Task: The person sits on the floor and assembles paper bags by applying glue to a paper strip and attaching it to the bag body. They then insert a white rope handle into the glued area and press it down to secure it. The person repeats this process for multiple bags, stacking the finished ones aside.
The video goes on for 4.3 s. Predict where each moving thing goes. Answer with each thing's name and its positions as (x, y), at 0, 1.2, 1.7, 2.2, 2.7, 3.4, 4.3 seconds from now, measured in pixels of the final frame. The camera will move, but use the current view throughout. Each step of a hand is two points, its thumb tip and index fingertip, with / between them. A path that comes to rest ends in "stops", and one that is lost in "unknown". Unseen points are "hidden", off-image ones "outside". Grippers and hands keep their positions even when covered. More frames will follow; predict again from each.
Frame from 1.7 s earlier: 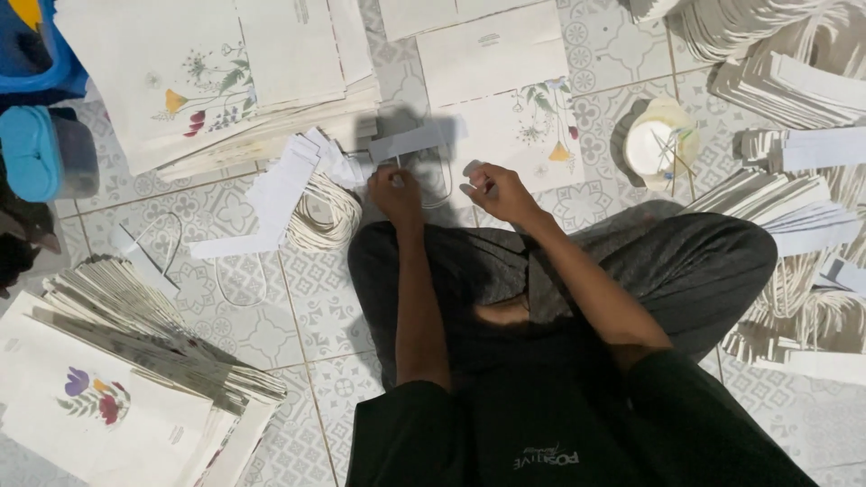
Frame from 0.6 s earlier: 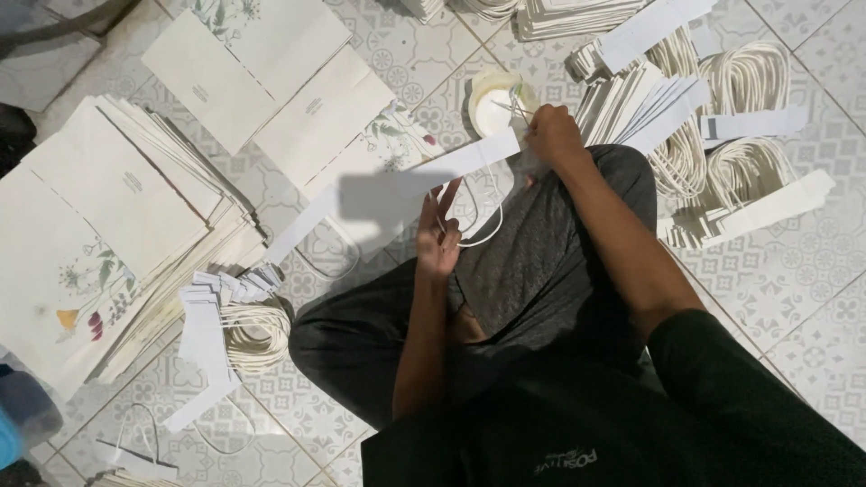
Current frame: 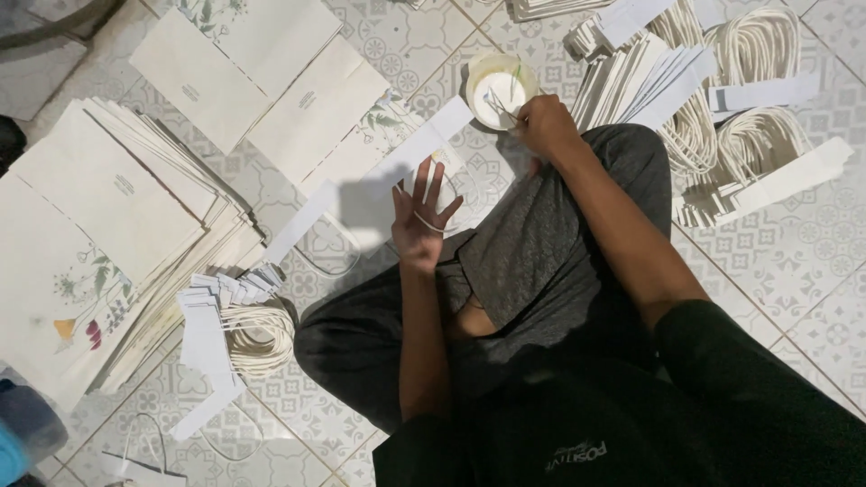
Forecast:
white rope handle with paper strip: (424, 145) (391, 145) (386, 148) (390, 148) (393, 149) (395, 144) (391, 142)
thin wooden glue brush: (507, 112) (509, 105) (513, 103) (510, 103) (509, 114) (397, 187) (413, 159)
left hand: (403, 193)/(394, 170) (382, 195)/(376, 166) (383, 196)/(369, 169) (379, 185)/(378, 166) (388, 181)/(376, 158) stops
right hand: (524, 125)/(519, 122) (532, 125)/(531, 132) (537, 124)/(534, 119) (528, 114)/(531, 117) (536, 104)/(530, 105) (436, 181)/(432, 187) (448, 163)/(447, 161)

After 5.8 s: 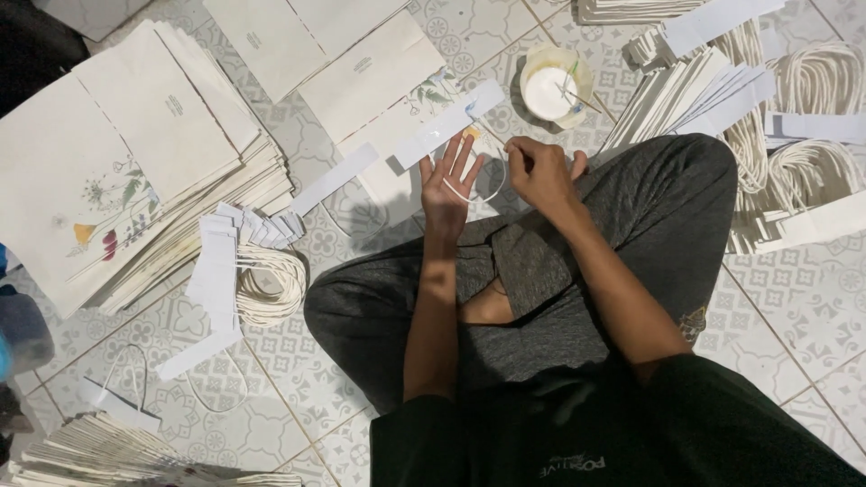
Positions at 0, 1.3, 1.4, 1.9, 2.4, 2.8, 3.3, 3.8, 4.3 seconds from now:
white rope handle with paper strip: (451, 126) (452, 128) (450, 125) (445, 128) (475, 115) (489, 106) (474, 118) (485, 118) (452, 183)
thin wooden glue brush: (492, 133) (513, 118) (524, 105) (587, 104) (581, 99) stops
floral paper bag: (394, 108) (394, 108) (394, 108) (394, 108) (394, 108) (394, 108) (394, 108) (399, 108) (400, 91)
left hand: (438, 157)/(436, 152) (440, 158)/(435, 140) (438, 158)/(435, 144) (431, 160)/(431, 159) (454, 155)/(468, 148) (430, 212)/(415, 179) (435, 200)/(416, 176) (426, 187)/(421, 187) (390, 157)/(396, 156)
right hand: (517, 147)/(509, 148) (540, 138)/(528, 140) (552, 129)/(541, 130) (581, 120)/(599, 98) (518, 133)/(507, 138) (490, 167)/(488, 162) (476, 175)/(471, 170) (492, 178)/(486, 173) (487, 230)/(483, 230)

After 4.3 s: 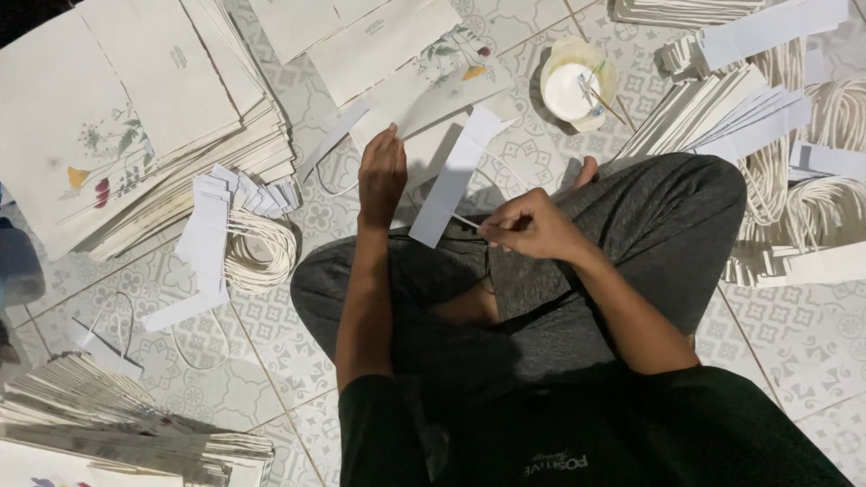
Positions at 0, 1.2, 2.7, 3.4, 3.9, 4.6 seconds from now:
white rope handle with paper strip: (456, 177) (460, 146) (468, 141) stops
floral paper bag: (413, 70) (395, 73) (408, 78) (413, 79) stops
left hand: (395, 139)/(401, 140) (416, 140)/(413, 138) (422, 142)/(420, 140) (424, 144)/(424, 140) stops
right hand: (487, 231)/(482, 231) (460, 181)/(465, 191) (504, 154)/(502, 150) stops

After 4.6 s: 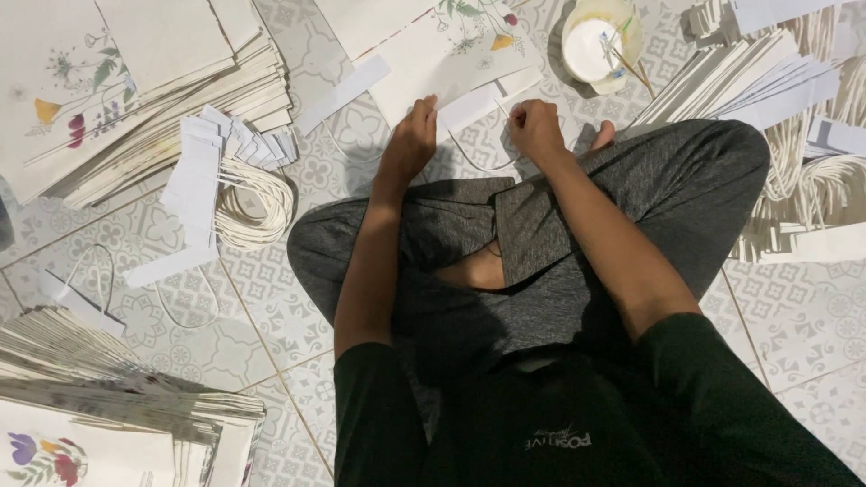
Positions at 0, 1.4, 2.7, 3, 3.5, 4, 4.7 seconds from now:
white rope handle with paper strip: (472, 110) (472, 115) (481, 165) (466, 161) stops
left hand: (434, 113)/(432, 103) (438, 117)/(435, 105) (451, 136)/(441, 124) (435, 141)/(435, 128) (437, 142)/(431, 123) (434, 144)/(429, 124) (336, 129)/(320, 131)
right hand: (513, 122)/(511, 118) (513, 122)/(511, 120) (516, 116)/(517, 114) (449, 133)/(435, 115) (480, 100)/(494, 71) (441, 137)/(439, 108) (447, 115)/(458, 112)

